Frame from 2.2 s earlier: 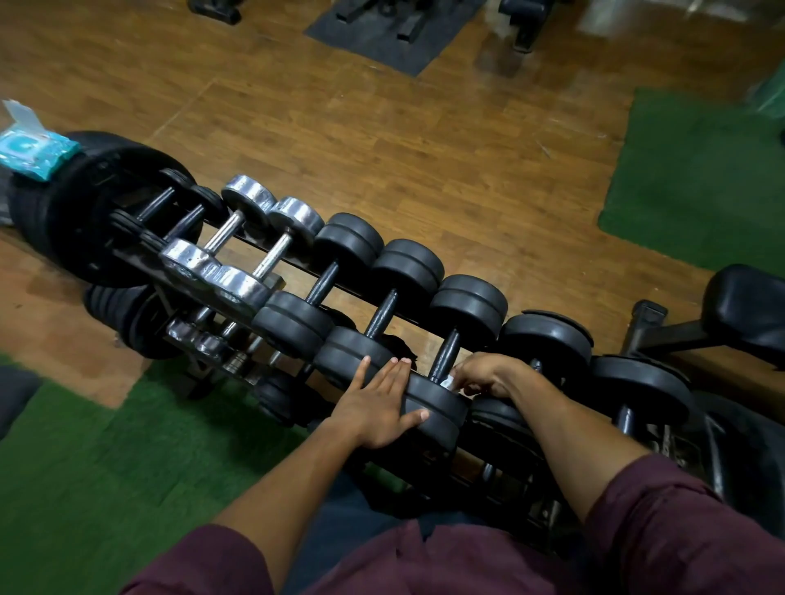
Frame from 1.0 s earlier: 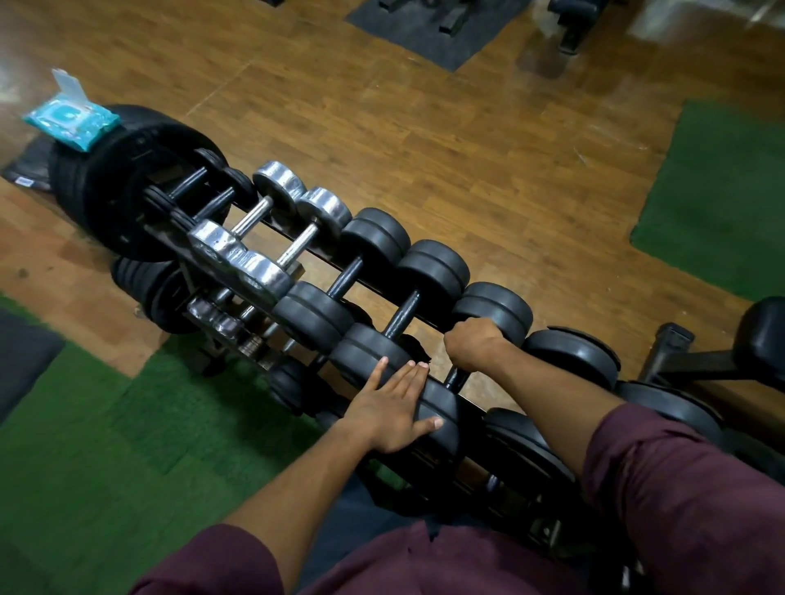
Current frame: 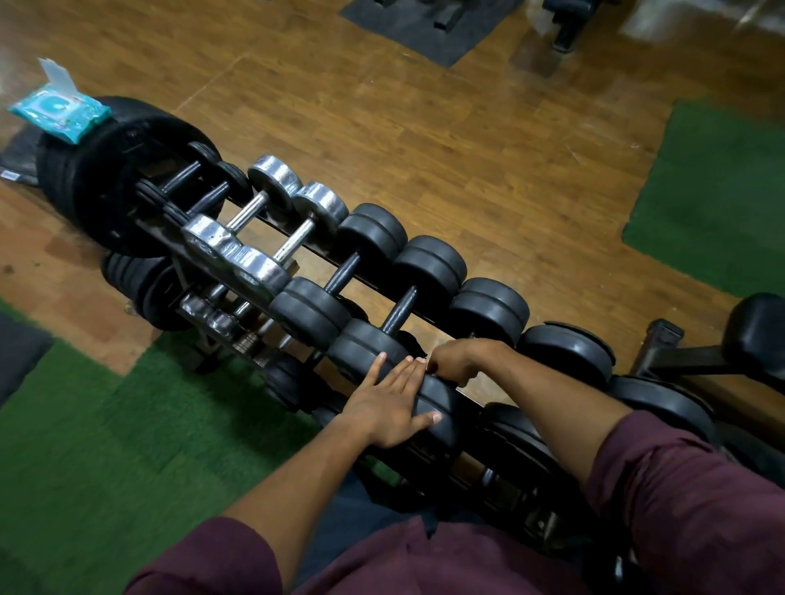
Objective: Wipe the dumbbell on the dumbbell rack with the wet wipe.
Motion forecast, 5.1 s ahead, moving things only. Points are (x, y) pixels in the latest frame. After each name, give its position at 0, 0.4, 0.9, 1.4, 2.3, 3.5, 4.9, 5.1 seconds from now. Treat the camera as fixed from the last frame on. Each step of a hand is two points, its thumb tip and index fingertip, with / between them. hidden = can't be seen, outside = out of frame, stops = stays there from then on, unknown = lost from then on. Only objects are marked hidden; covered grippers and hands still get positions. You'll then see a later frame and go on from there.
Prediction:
white wet wipe: (427, 363) (448, 372) (490, 374) (570, 396) (526, 403) (556, 393) (560, 397) (547, 378)
left hand: (438, 411)/(421, 356) (439, 410)/(422, 358) (438, 412)/(421, 359) (483, 461)/(481, 403) (529, 449)/(511, 391) stops
right hand: (459, 373)/(454, 380) (447, 377)/(441, 381) (492, 380)/(487, 376) (570, 396)/(567, 396) (548, 401)/(537, 396) (560, 398)/(559, 400) (570, 397)/(561, 401) (565, 383)/(556, 380)

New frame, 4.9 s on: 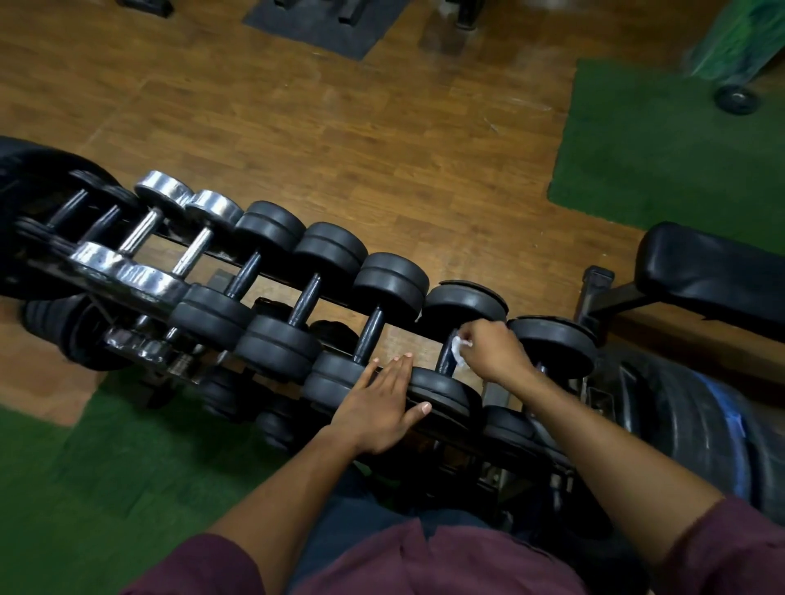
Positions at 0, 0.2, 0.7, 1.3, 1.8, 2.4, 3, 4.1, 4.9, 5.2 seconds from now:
white wet wipe: (459, 350) (445, 334) (437, 348) (427, 365) (497, 369) (518, 372) (538, 375) (545, 405) (548, 415) (543, 414)
left hand: (426, 403)/(409, 353) (427, 402)/(409, 353) (426, 402)/(407, 354) (427, 402)/(409, 353) (430, 401)/(410, 352) (499, 455)/(506, 398) stops
right hand: (468, 348)/(461, 353) (460, 335)/(454, 335) (438, 347)/(437, 347) (434, 364)/(433, 377) (493, 362)/(492, 370) (532, 412)/(523, 411) (540, 381)/(530, 372) (555, 415)/(533, 407) (550, 421)/(543, 414) (549, 419)/(551, 427)

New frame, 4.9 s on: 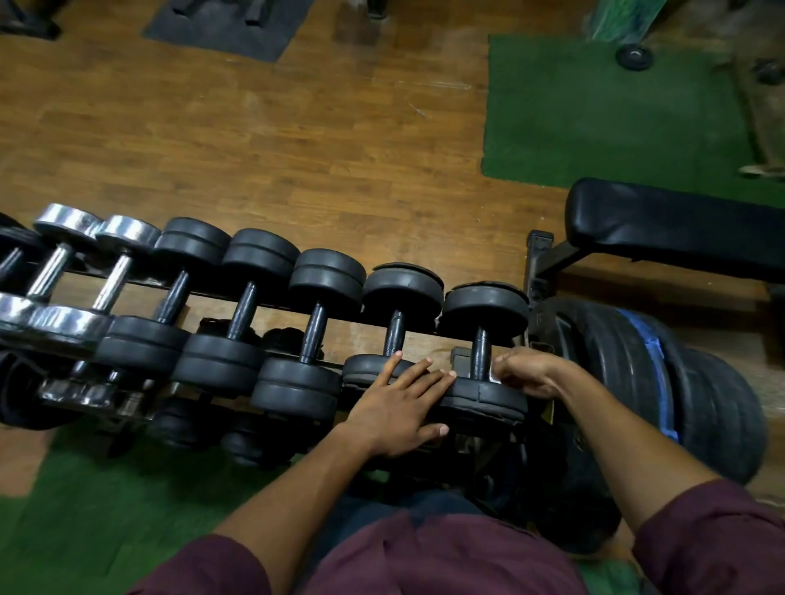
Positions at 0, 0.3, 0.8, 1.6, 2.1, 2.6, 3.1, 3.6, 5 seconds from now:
white wet wipe: (494, 374) (490, 375) (451, 357) (112, 481) outside outside outside outside (59, 359)
left hand: (446, 422)/(450, 367) (446, 422)/(449, 366) (411, 439)/(409, 381) (35, 582)/(17, 531) outside outside outside outside (48, 388)/(58, 379)
right hand: (496, 380)/(490, 374) (496, 378)/(499, 385) (458, 358)/(470, 364) (111, 476)/(114, 483) outside outside outside outside (60, 365)/(58, 362)

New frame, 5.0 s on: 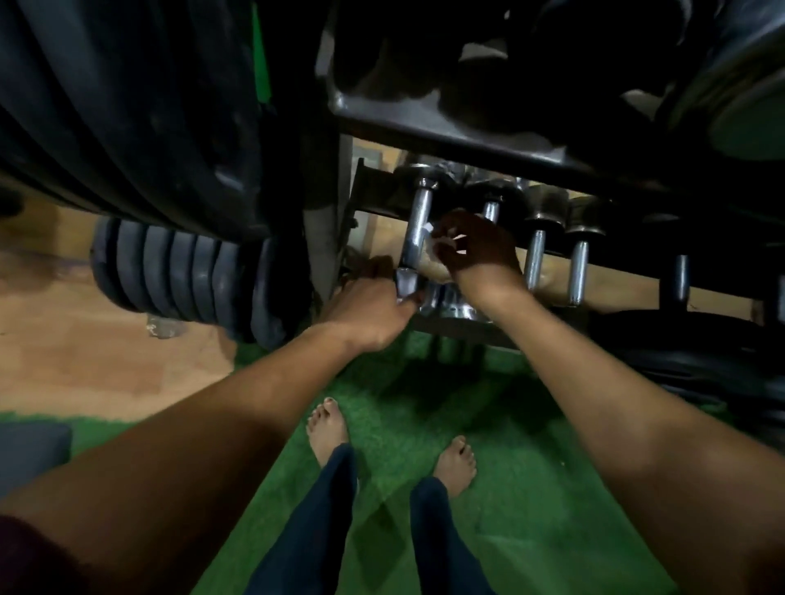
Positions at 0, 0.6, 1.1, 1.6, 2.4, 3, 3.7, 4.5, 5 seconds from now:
white wet wipe: (432, 233) (413, 246) (414, 233) (409, 234) (423, 213) (433, 220) (428, 242) (411, 203) hidden
left hand: (424, 292)/(395, 273) (439, 286)/(373, 253) (442, 296)/(380, 259) (445, 297)/(386, 264) (438, 300)/(382, 263) (439, 300)/(382, 263) (441, 301)/(386, 270) (439, 297)/(382, 259) (440, 298)/(382, 260)
right hand: (438, 246)/(431, 240) (410, 250)/(403, 241) (418, 238)/(411, 237) (426, 237)/(406, 235) (433, 218)/(424, 219) (444, 219)/(431, 219) (432, 258)/(425, 266) (423, 205)/(415, 195) (414, 203)/(411, 200)

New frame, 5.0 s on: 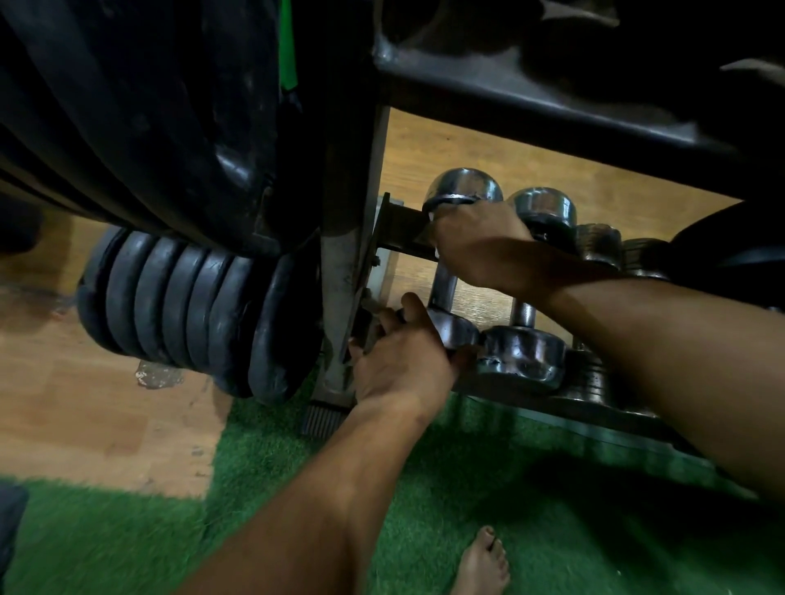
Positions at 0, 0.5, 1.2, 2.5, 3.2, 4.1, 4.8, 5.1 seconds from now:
white wet wipe: hidden hidden hidden (483, 258) (529, 303) (536, 268) (547, 263) (543, 292)
left hand: (480, 345)/(409, 299) (477, 344)/(411, 300) (480, 343)/(404, 289) (481, 341)/(408, 281) (556, 365)/(489, 311) stops
right hand: (448, 235)/(443, 234) (443, 261)/(448, 267) (434, 288)/(431, 310) (490, 264)/(490, 248) (538, 323)/(519, 318) (548, 286)/(529, 277) (560, 271)/(548, 256) (561, 294)/(543, 294)

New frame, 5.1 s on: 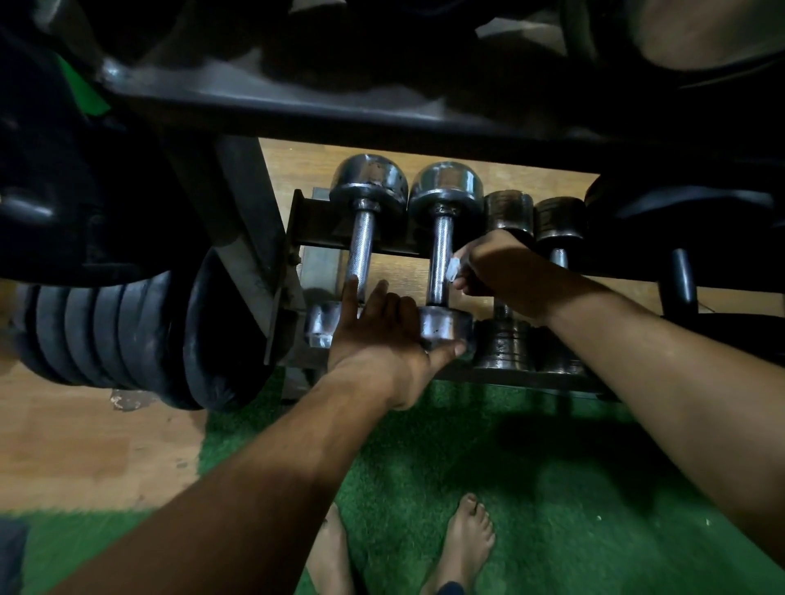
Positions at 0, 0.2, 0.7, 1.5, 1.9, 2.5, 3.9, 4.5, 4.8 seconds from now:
white wet wipe: (454, 267) (454, 279) (454, 299) (421, 216) hidden hidden (462, 260) (505, 299) (509, 308)
right hand: (470, 267)/(455, 269) (466, 278)/(455, 280) (460, 302)/(469, 307) (421, 241)/(423, 231) (420, 259)/(430, 257) (425, 286)/(435, 294) (475, 272)/(462, 253) (517, 292)/(492, 283) (515, 303)/(489, 305)

